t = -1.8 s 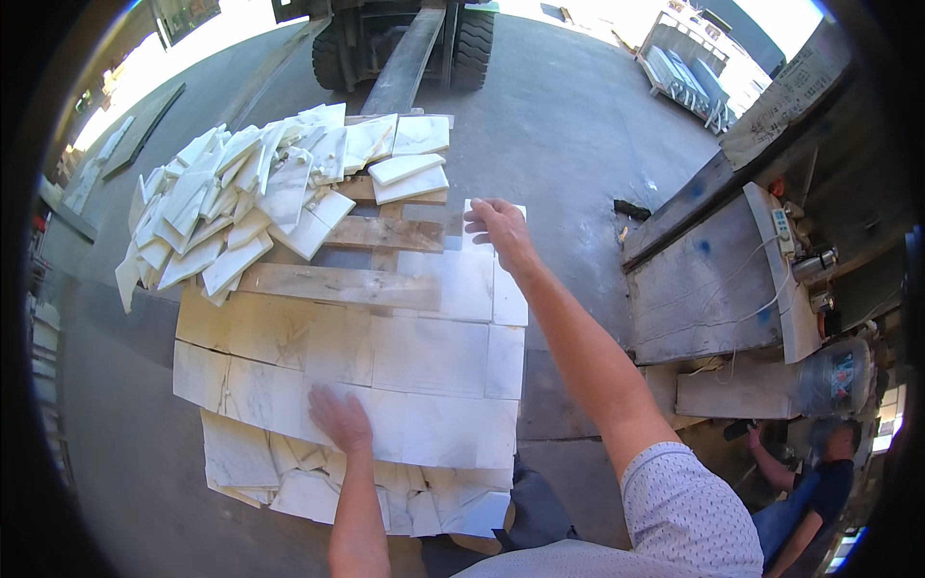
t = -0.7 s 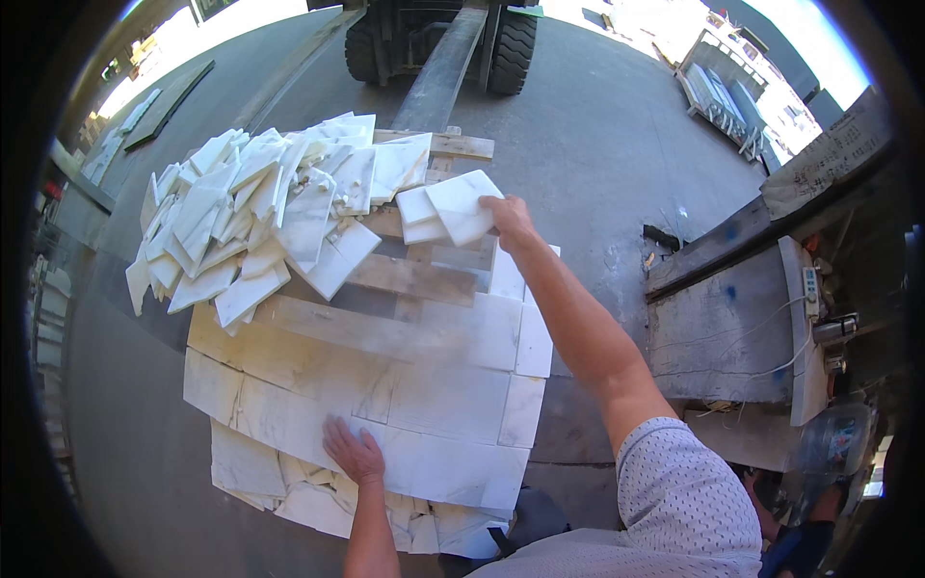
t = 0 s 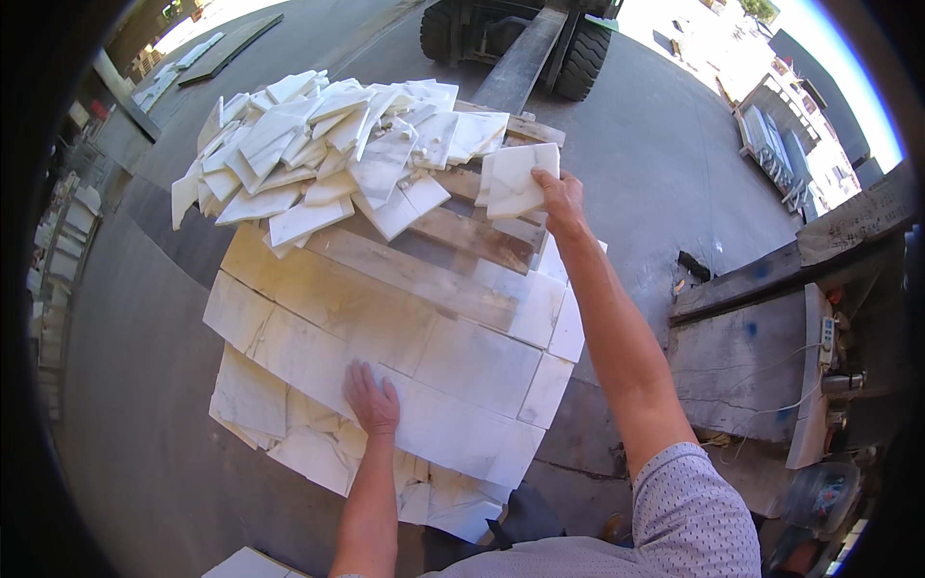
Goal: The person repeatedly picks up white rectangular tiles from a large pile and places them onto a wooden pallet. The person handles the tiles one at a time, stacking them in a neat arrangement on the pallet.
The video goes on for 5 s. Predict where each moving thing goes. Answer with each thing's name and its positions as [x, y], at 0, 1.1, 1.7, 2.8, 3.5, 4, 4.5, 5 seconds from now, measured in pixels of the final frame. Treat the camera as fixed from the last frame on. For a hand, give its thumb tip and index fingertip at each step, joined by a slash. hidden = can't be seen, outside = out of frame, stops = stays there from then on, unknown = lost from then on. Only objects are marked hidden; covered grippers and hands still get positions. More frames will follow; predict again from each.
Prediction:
square white marble tile: [520, 179] [422, 570] [464, 514] [459, 533] [459, 533] [468, 517] [455, 518] [471, 516]
white tile with a slanted edge: [488, 176] [420, 577] [415, 570] [385, 543] [407, 552] [405, 540] [402, 555] [395, 559]
rectangular white marble tile: [486, 195] outside [430, 570] [446, 513] [436, 488] [436, 488] [436, 488] [411, 485]
left hand: [385, 381]/[364, 364] [405, 570]/[421, 553] [398, 574]/[404, 563] [375, 557]/[382, 543] [398, 559]/[407, 549] [396, 546]/[405, 539] [393, 564]/[402, 556] [388, 567]/[397, 560]
right hand: [533, 168]/[538, 171] [444, 559]/[447, 539] [486, 505]/[485, 497] [455, 511]/[453, 501] [456, 491]/[458, 483] [482, 526]/[497, 497] [463, 531]/[471, 500] [413, 515]/[409, 488]

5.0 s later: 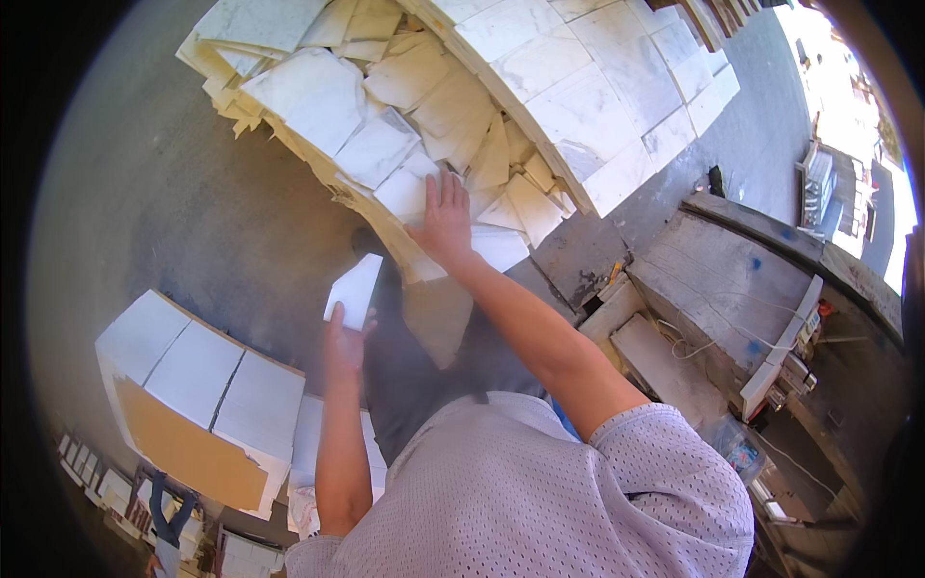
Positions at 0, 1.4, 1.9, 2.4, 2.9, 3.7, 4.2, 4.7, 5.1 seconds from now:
white tile with a slanted edge: [353, 290] [481, 249] [493, 250] [485, 251] stops
angular white marble piece: hidden hidden hidden outside outside [629, 16] [508, 271] [526, 222] [520, 293]
left hand: [338, 303]/[351, 294] [479, 251]/[478, 253] [464, 240]/[464, 243] [530, 48]/[518, 22] [521, 52]/[507, 19] [510, 46]/[507, 19] [468, 256]/[473, 259] [504, 233]/[505, 233] [503, 296]/[504, 300]
right hand: [409, 224]/[431, 177] [542, 228]/[535, 220] [537, 260]/[546, 258] [585, 229]/[586, 235] outside [657, 51]/[641, 61] [542, 283]/[537, 284] [555, 248]/[552, 248] [548, 295]/[545, 292]

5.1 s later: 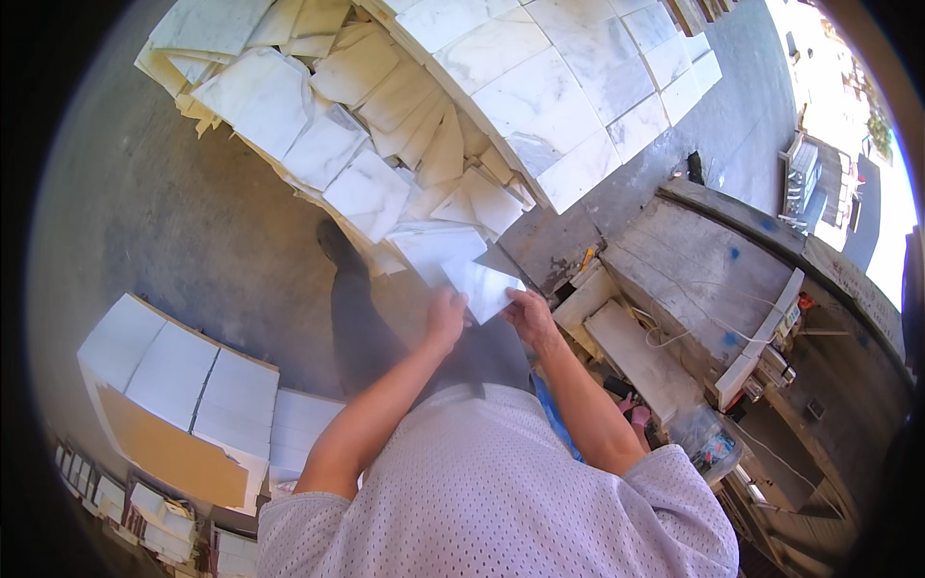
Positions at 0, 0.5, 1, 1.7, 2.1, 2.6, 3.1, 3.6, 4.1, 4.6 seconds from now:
angular white marble piece: [481, 288] [468, 267] [489, 220] [482, 220] [483, 222] [494, 211] [489, 200] hidden hidden hidden
left hand: [463, 292]/[464, 296] [442, 271]/[442, 271] [469, 229]/[463, 233] [455, 245]/[442, 232] [460, 251]/[452, 238] [466, 250]/[462, 236] [431, 271]/[426, 278] [393, 282]/[394, 284] [305, 296]/[311, 296] [242, 282]/[256, 286]
right hand: [510, 290]/[507, 287] [493, 273]/[488, 267] [512, 259]/[505, 260] [504, 247]/[502, 243] [510, 236]/[509, 233] [522, 214]/[524, 211] [476, 223]/[466, 229] [472, 257]/[472, 256] [479, 121]/[516, 73] [492, 112]/[534, 71]

